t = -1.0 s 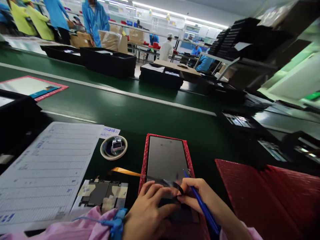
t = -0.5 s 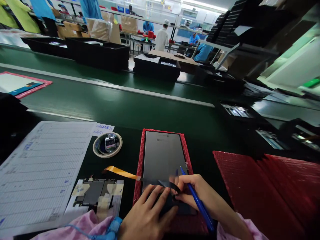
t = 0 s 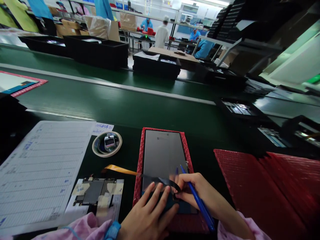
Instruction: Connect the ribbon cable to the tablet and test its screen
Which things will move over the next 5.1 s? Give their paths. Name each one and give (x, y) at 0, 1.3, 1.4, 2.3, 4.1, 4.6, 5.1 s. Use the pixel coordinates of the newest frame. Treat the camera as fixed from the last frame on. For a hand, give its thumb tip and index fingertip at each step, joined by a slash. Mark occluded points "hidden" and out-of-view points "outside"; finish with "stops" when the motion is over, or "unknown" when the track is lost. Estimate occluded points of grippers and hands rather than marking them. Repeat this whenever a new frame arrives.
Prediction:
tablet screen panel: (166, 165) (166, 165) (166, 165) (166, 165) (123, 130) (122, 119) (135, 123)
black and orange ribbon cable: (150, 177) (149, 176) (149, 176) (148, 178) (75, 189) hidden hidden
blue pen: (197, 197) (197, 197) (197, 197) (195, 199) hidden outside (101, 226)
left hand: (172, 232)/(179, 204) (171, 232)/(179, 204) (171, 232)/(179, 205) (172, 230)/(177, 199) (63, 213)/(149, 174) (97, 139)/(121, 149) (106, 153)/(121, 162)

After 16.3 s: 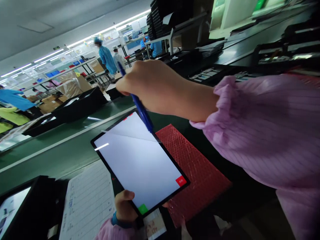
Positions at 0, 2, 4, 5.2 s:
tablet screen panel: (139, 162) (133, 158) (184, 170) (173, 168)
black and orange ribbon cable: hidden hidden (155, 205) (164, 178)
blue pen: (137, 100) (189, 146) (213, 140) (211, 169)
left hand: (131, 197)/(137, 172) (107, 178)/(127, 163) (144, 237)/(145, 198) (124, 168)/(121, 158)
right hand: (137, 90)/(133, 93) (175, 151)/(175, 145) (193, 140)/(190, 134) (185, 171)/(198, 185)

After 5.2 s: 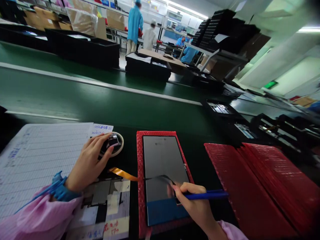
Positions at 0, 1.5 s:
blue pen: (204, 196) outside
right hand: (175, 184)/(182, 202) (102, 221)/(97, 216)

